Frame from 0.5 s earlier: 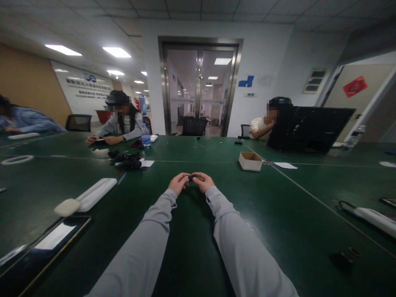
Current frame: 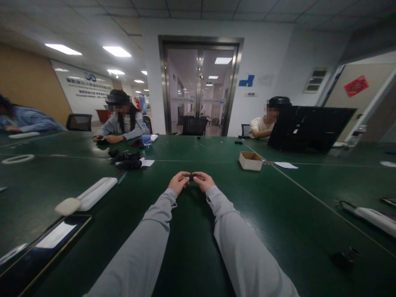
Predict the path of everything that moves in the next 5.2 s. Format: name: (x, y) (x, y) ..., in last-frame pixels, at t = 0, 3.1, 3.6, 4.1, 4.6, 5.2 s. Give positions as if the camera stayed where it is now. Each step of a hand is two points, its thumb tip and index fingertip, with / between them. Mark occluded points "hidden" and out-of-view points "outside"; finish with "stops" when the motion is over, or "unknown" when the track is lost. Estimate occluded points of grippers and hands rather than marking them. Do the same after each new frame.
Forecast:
small black cylindrical part: (191, 177) (57, 270) stops
small black part with metal tip: (348, 257) (196, 181) (197, 180) (193, 179) stops

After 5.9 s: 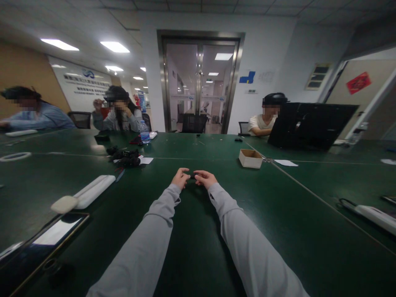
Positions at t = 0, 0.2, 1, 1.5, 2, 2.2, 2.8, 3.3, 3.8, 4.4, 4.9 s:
left hand: (189, 174)/(189, 170) (189, 173)/(189, 170) (188, 171)/(188, 171) (190, 175)/(185, 168) (189, 175)/(189, 172) (191, 177)/(190, 172) (192, 181)/(190, 171) (191, 174)/(191, 171) stops

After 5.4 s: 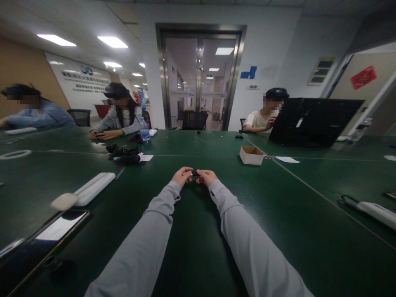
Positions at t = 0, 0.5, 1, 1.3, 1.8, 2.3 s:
small black part with metal tip: (194, 175) (194, 175) (194, 174) (194, 177) (203, 206) (202, 209)
left hand: (192, 170)/(193, 170) (191, 171)/(193, 171) (192, 171)/(192, 171) (193, 171)/(191, 172) (200, 196)/(196, 207) (197, 202)/(194, 212)
right hand: (195, 170)/(196, 174) (196, 170)/(195, 174) (195, 173)/(197, 172) (195, 178)/(198, 173) (203, 214)/(208, 205) (205, 206)/(204, 205)

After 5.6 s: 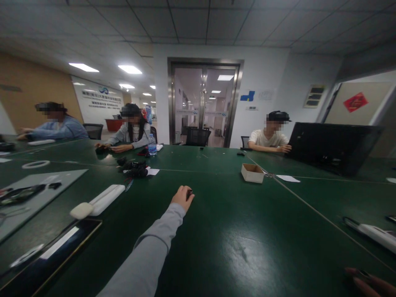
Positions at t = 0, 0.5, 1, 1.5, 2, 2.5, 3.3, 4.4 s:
small black cylindrical part: (188, 194) (188, 194) (191, 193) (196, 187) (201, 188) (201, 191) stops
left hand: (193, 195)/(191, 192) (193, 195)/(191, 193) (196, 194)/(192, 192) (195, 185)/(195, 183) (202, 187)/(202, 186) (200, 184)/(200, 193) (198, 187)/(198, 188) (197, 186)/(196, 193)

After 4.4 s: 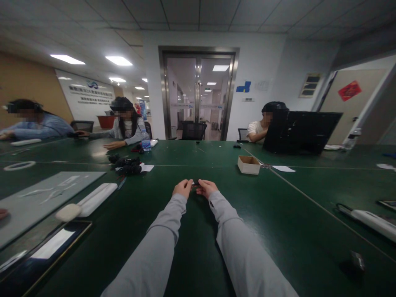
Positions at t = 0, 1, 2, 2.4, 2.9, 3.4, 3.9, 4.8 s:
left hand: (192, 180)/(192, 188) (191, 179)/(192, 177) stops

